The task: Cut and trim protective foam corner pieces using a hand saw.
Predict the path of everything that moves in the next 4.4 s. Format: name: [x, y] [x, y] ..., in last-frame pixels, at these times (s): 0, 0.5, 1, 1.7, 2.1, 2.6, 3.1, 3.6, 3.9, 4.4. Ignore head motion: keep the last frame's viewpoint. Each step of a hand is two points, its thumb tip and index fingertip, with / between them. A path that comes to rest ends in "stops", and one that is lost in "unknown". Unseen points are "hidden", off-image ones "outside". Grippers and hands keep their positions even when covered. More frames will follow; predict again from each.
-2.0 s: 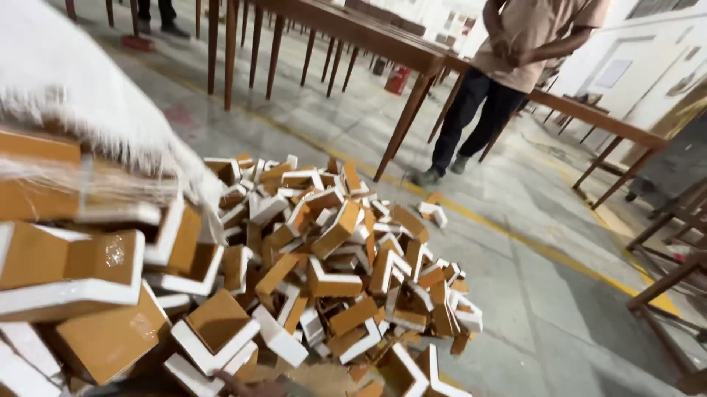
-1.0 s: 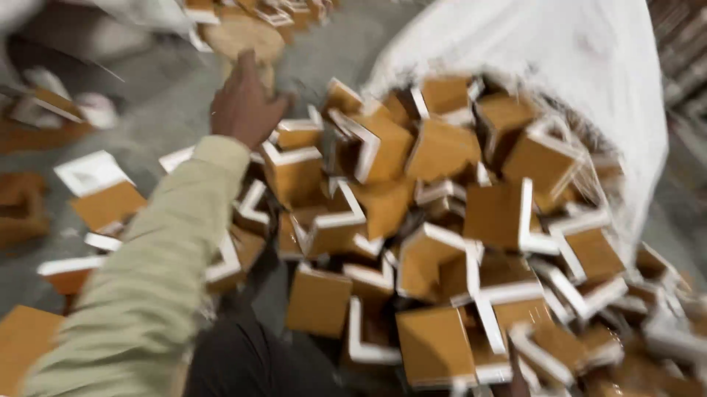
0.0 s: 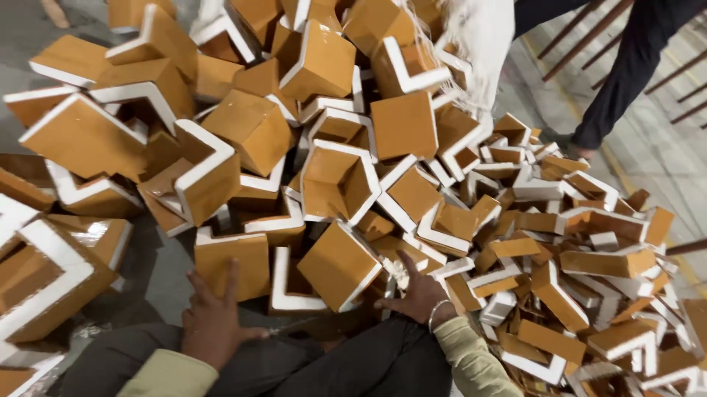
hand saw with white wrapped handle: [398, 271] [385, 237] [396, 192] [452, 220] [350, 251] [377, 245] [389, 225] [379, 237] [360, 240] [333, 226]
brown-taped foam corner piece: [193, 176] [193, 176] [237, 109] [220, 130] [223, 125] [263, 147] [359, 216] [341, 223] [319, 252] [302, 250]
brown-taped foam corner piece: [232, 265] [261, 222] [283, 169] hidden hidden hidden hidden hidden hidden hidden
brown-taped foam corner piece: [339, 266] [344, 234] [351, 182] [361, 194] stops
left hand: [268, 319]/[221, 249] [303, 284]/[262, 224] [314, 227]/[285, 171] [245, 202]/[233, 173] [230, 164]/[187, 133] [248, 191]/[248, 175] [287, 261]/[308, 240] [303, 247]/[281, 209] [265, 227]/[262, 197] [275, 267]/[261, 231]
right hand: [380, 301]/[406, 249] [377, 266]/[393, 227] [386, 218]/[406, 190] [426, 225]/[436, 220] [362, 266]/[364, 251] [362, 259]/[365, 251] [357, 247]/[358, 240] [352, 251]/[356, 237] [346, 252]/[351, 238] [317, 256]/[332, 237]

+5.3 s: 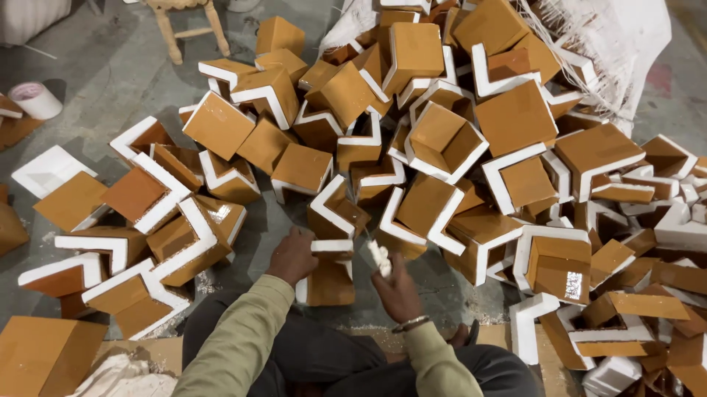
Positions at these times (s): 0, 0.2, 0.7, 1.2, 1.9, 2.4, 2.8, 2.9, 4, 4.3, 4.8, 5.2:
hand saw with white wrapped handle: [374, 247] [361, 250] [340, 249] [340, 268] [335, 269] [336, 271] [334, 272] [332, 272] [330, 267] [320, 242] [322, 246] [334, 267]
brown-taped foam corner piece: [328, 272] [321, 277] [318, 270] [320, 259] stops
left hand: [311, 256]/[308, 242] [309, 259]/[308, 244] [299, 253]/[293, 241] [303, 248]/[302, 242] [299, 247]/[297, 237] [303, 249]/[295, 236] [307, 243]/[301, 237] [306, 243]/[300, 237] [304, 244]/[302, 240] stops
right hand: [372, 270]/[382, 257] [367, 282]/[367, 273] [353, 285]/[354, 283] [346, 306]/[358, 298] [342, 301]/[352, 292] [342, 303]/[353, 293] [340, 306]/[350, 296] [339, 306]/[350, 296] [337, 298]/[351, 293] [328, 272]/[341, 270] [334, 279]/[346, 275] [342, 297]/[356, 289]

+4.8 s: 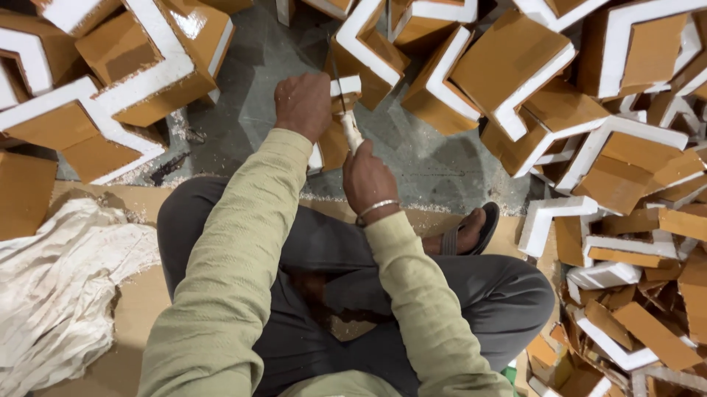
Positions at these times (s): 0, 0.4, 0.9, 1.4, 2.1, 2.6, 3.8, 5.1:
hand saw with white wrapped handle: [345, 112] [356, 143] [356, 150] [350, 112] [350, 148] [352, 154] [352, 156] [350, 163]
right hand: [352, 158]/[366, 156] [359, 182]/[375, 175] [360, 186]/[375, 182] [351, 155]/[364, 156] [357, 181]/[370, 180] [358, 183]/[372, 177] [359, 184]/[371, 184] [357, 199]/[371, 196]

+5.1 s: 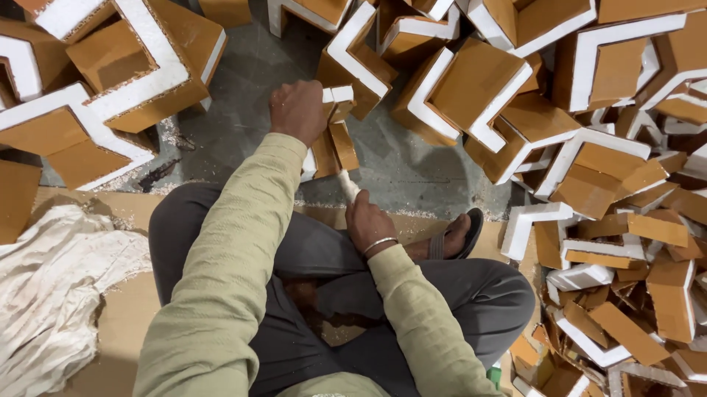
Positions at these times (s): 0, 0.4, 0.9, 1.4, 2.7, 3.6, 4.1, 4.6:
hand saw with white wrapped handle: [341, 169] [350, 191] [338, 197] [337, 186] [341, 173] [334, 149] stops
brown-taped foam corner piece: [330, 132] [328, 134] [309, 140] [309, 137] [308, 131] [308, 121] stops
left hand: [315, 111]/[313, 105] [305, 106]/[304, 99] [297, 123]/[287, 103] [299, 123]/[287, 105] [315, 159]/[304, 140] [318, 150]/[309, 144] [319, 148]/[313, 139] [318, 144]/[314, 137]
right hand: [349, 205]/[363, 201] [357, 226]/[370, 225] [347, 237]/[362, 231] [341, 223]/[355, 219] [348, 215]/[363, 215] [340, 186]/[353, 187] [342, 185]/[354, 182] [341, 184]/[351, 181]

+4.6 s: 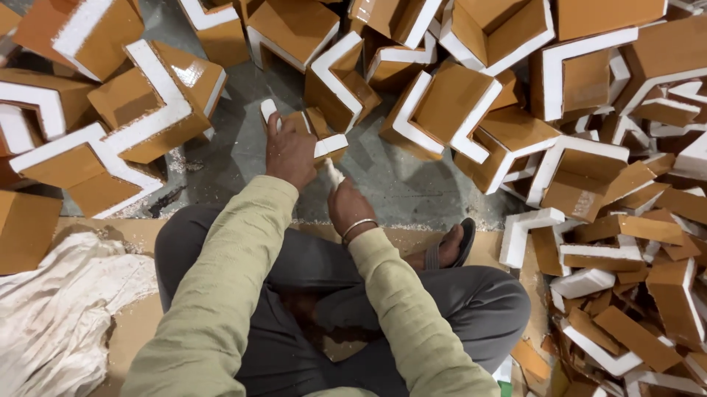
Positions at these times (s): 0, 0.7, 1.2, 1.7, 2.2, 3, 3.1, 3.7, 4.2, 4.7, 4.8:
hand saw with white wrapped handle: [329, 164] [340, 198] [335, 187] [334, 183] [332, 187] [349, 215] [347, 213] [371, 246] hidden hidden hidden
brown-taped foam corner piece: [305, 135] [305, 136] [316, 163] [309, 160] [307, 157] [313, 152] [315, 154] [299, 173] outside [374, 199] [346, 197]
left hand: [313, 159]/[309, 153] [315, 159]/[309, 150] [310, 175]/[304, 155] [349, 164]/[314, 147] [344, 155]/[316, 139] [337, 133]/[315, 119] [339, 133]/[317, 119] [332, 160]/[317, 130] [632, 284]/[682, 204] [396, 191]/[365, 153] [363, 177]/[329, 150]
right hand: [337, 196]/[347, 193] [348, 222]/[359, 216] [339, 212]/[350, 212] [340, 214]/[353, 214] [343, 216]/[354, 217] [358, 248]/[370, 245] [353, 239]/[363, 233] [379, 267]/[387, 263] [365, 266]/[371, 264] [365, 259]/[368, 250] [366, 259]/[374, 254]

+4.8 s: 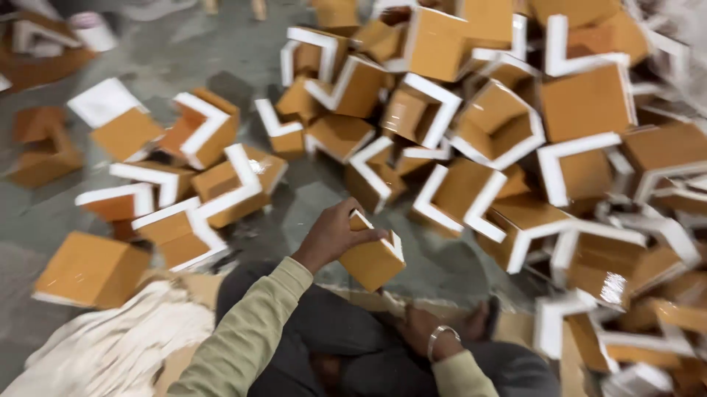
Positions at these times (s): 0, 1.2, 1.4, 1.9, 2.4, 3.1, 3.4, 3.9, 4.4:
brown-taped foam corner piece: [371, 254] [124, 138] [77, 129] [44, 128] [44, 128] hidden hidden hidden hidden
large brown-taped foam corner piece: [230, 187] [200, 185] [136, 177] [88, 179] stops
glossy brown-taped foam corner piece: [265, 169] [244, 164] [183, 156] [143, 164] stops
brown-taped foam corner piece: [180, 234] [180, 234] [113, 243] [117, 253] [117, 253] [120, 233] [123, 226] [157, 220] [157, 220]
brown-taped foam corner piece: [91, 271] [91, 271] [91, 271] [91, 271] [91, 271] [38, 271] [62, 256] stops
small brown-taped foam corner piece: [281, 129] [281, 129] [281, 129] [278, 143] [172, 102] stops
reddish-brown foam corner piece: [199, 129] [194, 124] [148, 113] [108, 112] stops
brown-taped foam corner piece: [152, 180] [152, 180] [50, 178] [5, 185] stops
reddish-brown foam corner piece: [116, 206] [116, 206] [49, 226] [22, 239] stops
left hand: [384, 237]/[359, 218] [250, 203]/[253, 188] [219, 195]/[218, 172] [284, 161]/[287, 156] [188, 246]/[167, 219] [101, 256]/[24, 269] [151, 242]/[104, 239] [235, 258]/[231, 254] [140, 296]/[142, 290]
right hand: [397, 322]/[405, 318] [404, 325]/[414, 324] [404, 328]/[413, 327] [407, 336]/[416, 333] [407, 328]/[420, 322] [406, 323]/[420, 320] [403, 323]/[415, 316] [393, 323]/[404, 319] [395, 323]/[407, 316]

